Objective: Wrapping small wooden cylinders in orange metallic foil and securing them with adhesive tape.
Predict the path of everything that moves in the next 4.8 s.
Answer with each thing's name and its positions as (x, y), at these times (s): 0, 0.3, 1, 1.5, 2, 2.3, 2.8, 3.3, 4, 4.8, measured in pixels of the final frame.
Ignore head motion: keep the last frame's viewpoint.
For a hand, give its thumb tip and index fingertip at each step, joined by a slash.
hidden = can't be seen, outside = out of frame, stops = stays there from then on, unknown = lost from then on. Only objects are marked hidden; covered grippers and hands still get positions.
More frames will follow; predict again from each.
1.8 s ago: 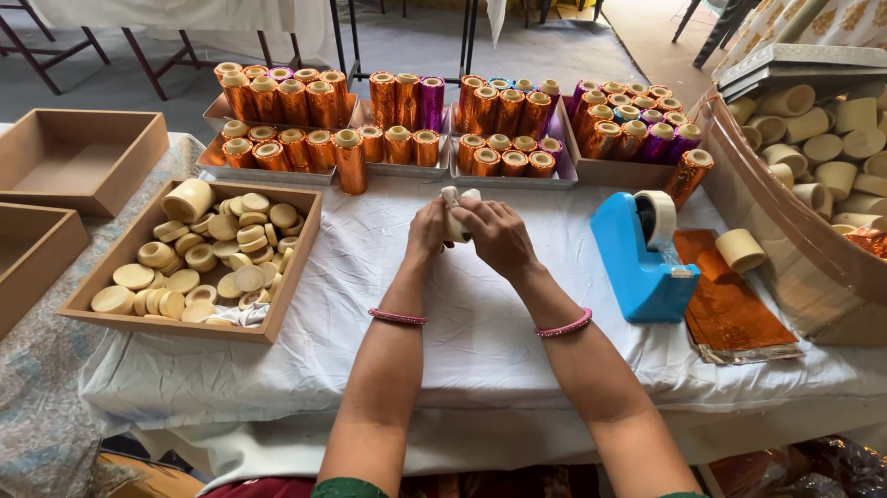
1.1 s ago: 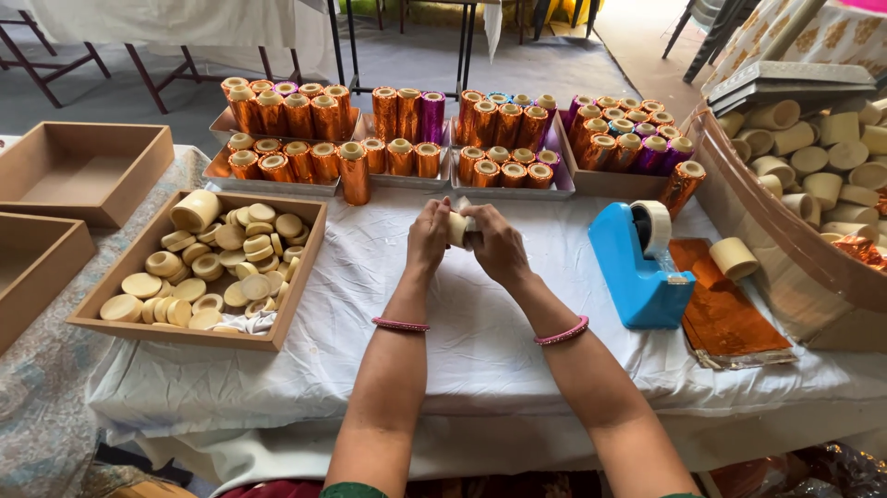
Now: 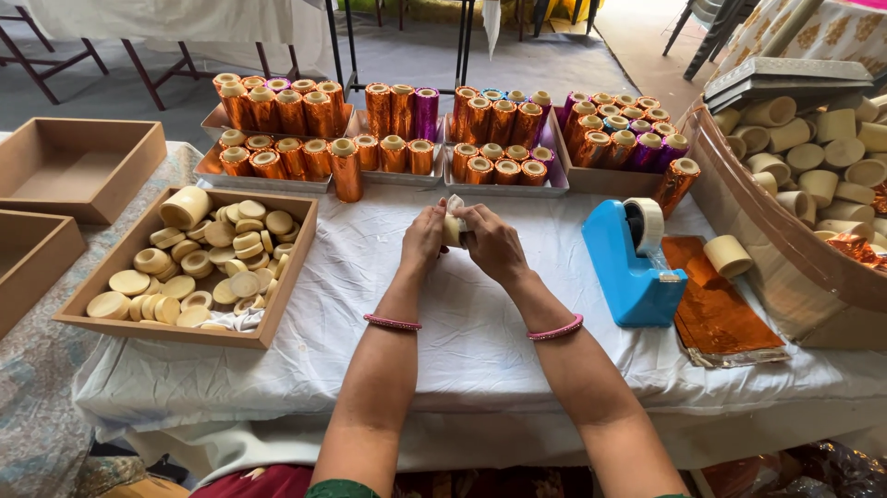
small cream wooden cylinder: (452, 230) (454, 230) (454, 225) (462, 226) (457, 223) (453, 214) (439, 219) (447, 220) (448, 211) (444, 223)
white wiping cloth: (457, 209) (459, 209) (466, 219) (466, 209) (463, 204) (471, 209) (455, 213) (466, 225) (472, 216) (448, 204)
left hand: (442, 200)/(447, 219) (442, 201)/(447, 218) (441, 200)/(449, 212) (449, 199)/(451, 207) (449, 196)/(451, 220) (443, 192)/(438, 195) (424, 191)/(433, 211) (428, 193)/(442, 207) (430, 192)/(434, 196) (430, 194)/(438, 206)
right hand: (469, 229)/(457, 212) (470, 228)/(459, 212) (469, 227)/(466, 207) (477, 225)/(469, 206) (472, 223)/(468, 206) (475, 206)/(472, 206) (459, 225)/(454, 205) (464, 223)/(461, 210) (473, 212)/(474, 206) (459, 223)/(448, 199)

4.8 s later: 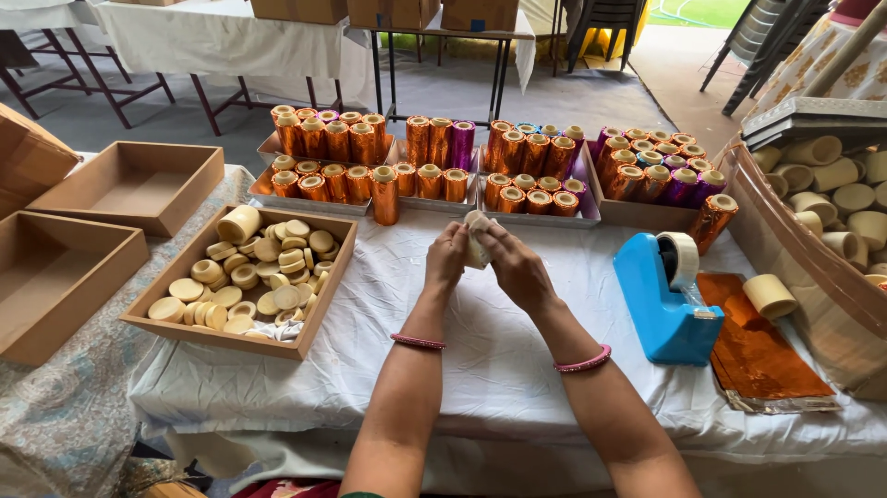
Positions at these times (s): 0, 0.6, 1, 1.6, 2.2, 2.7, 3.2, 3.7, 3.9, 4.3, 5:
white wiping cloth: (478, 232) (480, 242) (486, 245) (494, 264) (494, 257) (489, 237) (496, 251) (486, 239) (476, 237) (475, 244) (487, 249)
right hand: (489, 250)/(478, 228) (490, 253)/(482, 239) (494, 252)/(489, 234) (494, 257)/(489, 240) (498, 255)/(490, 237) (494, 255)/(490, 237) (493, 257)/(495, 240) (493, 253)/(492, 233) (485, 253)/(474, 242) (487, 256)/(473, 237) (490, 246)/(488, 237)

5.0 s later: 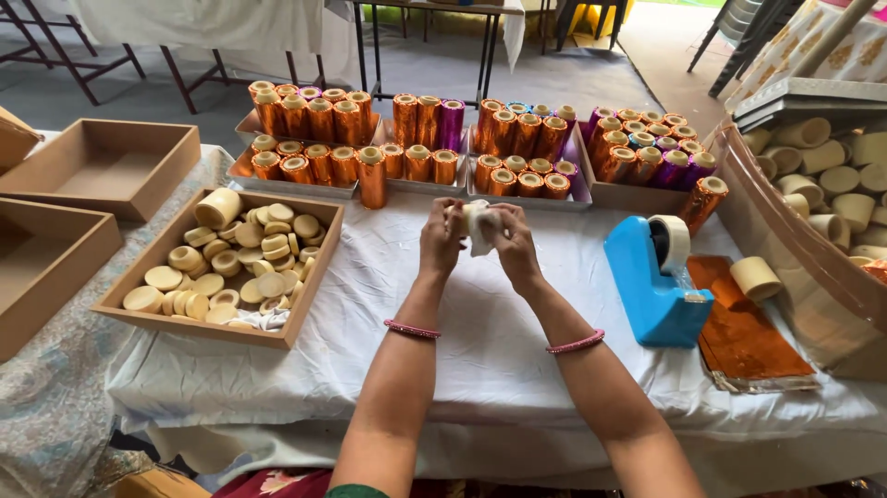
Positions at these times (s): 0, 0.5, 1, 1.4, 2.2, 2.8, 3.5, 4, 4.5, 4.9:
small cream wooden cylinder: (466, 220) (457, 227) (460, 199) (438, 189) (472, 232) (455, 226) (467, 218) (458, 222) (477, 228) (467, 236)
white wiping cloth: (481, 227) (470, 200) (509, 212) (533, 211) (476, 200) (469, 215) (481, 234) (472, 202) (478, 255) (476, 223)
left hand: (458, 203)/(459, 206) (438, 197)/(452, 219) (473, 211)/(446, 185) (429, 197)/(440, 183) (466, 206)/(466, 222) (457, 206)/(464, 222) (453, 201)/(445, 206) (441, 201)/(458, 212) (467, 208)/(464, 210) (456, 207)/(472, 229)
right hand: (484, 223)/(482, 214) (489, 224)/(481, 205) (524, 213)/(519, 204) (559, 207)/(541, 192) (486, 230)/(477, 206) (485, 235)/(471, 214) (477, 236)/(471, 220) (475, 235)/(471, 202) (486, 233)/(480, 220) (480, 234)/(471, 218)

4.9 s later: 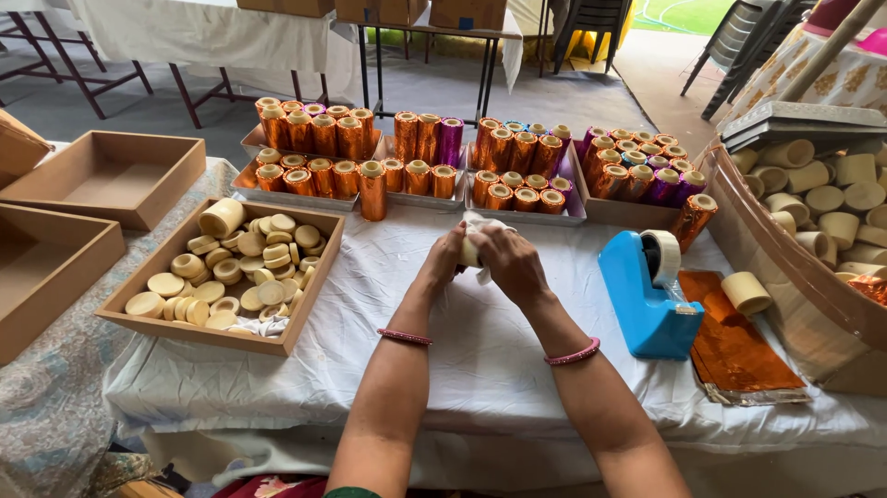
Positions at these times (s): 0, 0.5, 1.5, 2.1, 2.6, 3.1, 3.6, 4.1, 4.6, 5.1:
small cream wooden cylinder: (470, 250) (465, 229) (462, 233) (455, 240) (464, 246) (474, 242) (466, 232) (448, 237) (460, 244) (461, 245)
white wiping cloth: (478, 238) (473, 255) (468, 264) (472, 259) (476, 278) (482, 266) (466, 266) (469, 243) (472, 259) (468, 244)
left hand: (459, 222)/(475, 244) (461, 218)/(454, 215) (448, 211)/(454, 222) (443, 211)/(460, 239) (451, 219)/(461, 245) (462, 218)/(463, 234) (450, 213)/(447, 220) (427, 213)/(440, 229) (445, 218)/(448, 236) (449, 220)/(454, 237)
right hand: (482, 249)/(474, 233) (487, 230)/(483, 229) (471, 255)/(475, 236) (474, 246)/(467, 228) (481, 248)/(475, 229) (488, 243)/(480, 237) (477, 243)/(470, 234) stops

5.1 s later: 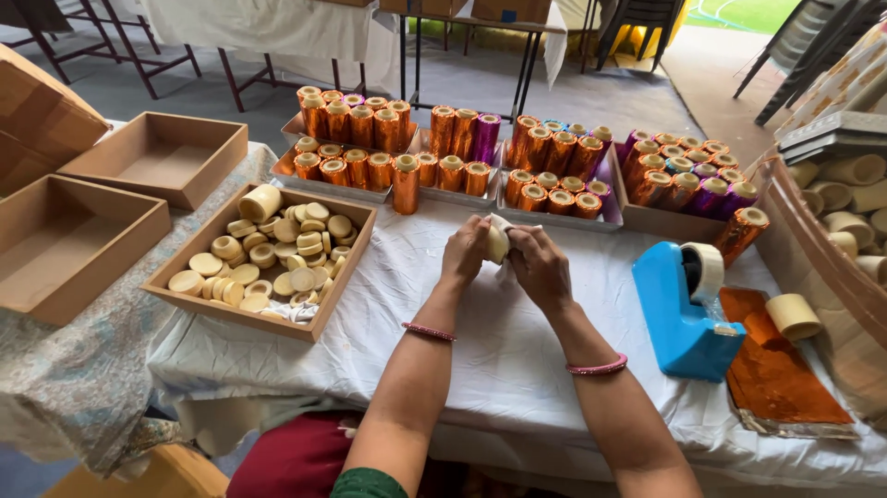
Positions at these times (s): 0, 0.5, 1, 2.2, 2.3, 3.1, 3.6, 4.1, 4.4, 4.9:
small cream wooden cylinder: (496, 243) (505, 241) (501, 236) (506, 247) (505, 248) (502, 227) (501, 244) (521, 238) (510, 241) (514, 243)
white wiping cloth: (503, 242) (512, 263) (517, 241) (517, 260) (516, 260) (522, 244) (522, 237) (532, 250) (524, 269) (525, 266)
left hand: (485, 217)/(489, 234) (493, 219)/(492, 224) (497, 217)/(484, 220) (504, 223)/(493, 232) (504, 224)/(493, 235) (511, 225)/(494, 215) (490, 213)/(497, 241) (512, 222)/(513, 217) (501, 215)/(507, 226) (507, 217)/(511, 232)
right hand: (513, 249)/(512, 232) (524, 241)/(522, 227) (514, 254)/(513, 238) (522, 255)/(517, 229) (522, 256)/(517, 229) (532, 227)/(523, 222) (523, 251)/(520, 215) (538, 240)/(542, 224) (524, 258)/(517, 243) (525, 251)/(523, 223)

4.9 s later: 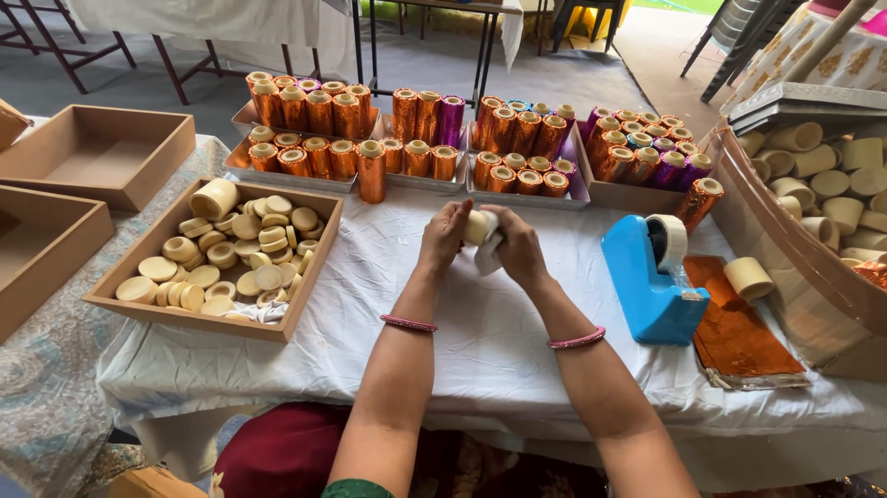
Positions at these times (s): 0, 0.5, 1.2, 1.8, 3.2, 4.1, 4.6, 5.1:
small cream wooden cylinder: (477, 227) (454, 208) (476, 210) (465, 216) hidden hidden hidden hidden
white wiping cloth: (489, 249) (471, 227) (497, 231) (479, 214) (484, 228) (494, 215) (495, 221) (500, 225)
left hand: (469, 201)/(473, 215) (473, 219)/(457, 190) (491, 227)/(466, 189) (482, 227)/(472, 194) (484, 226)/(482, 192) (488, 224)/(470, 196) (487, 226)/(473, 199) (491, 232)/(478, 204)
right hand: (489, 233)/(485, 206) (486, 231)/(477, 214) (498, 215)/(498, 209) (475, 230)/(476, 199) (484, 219)/(496, 200) unknown

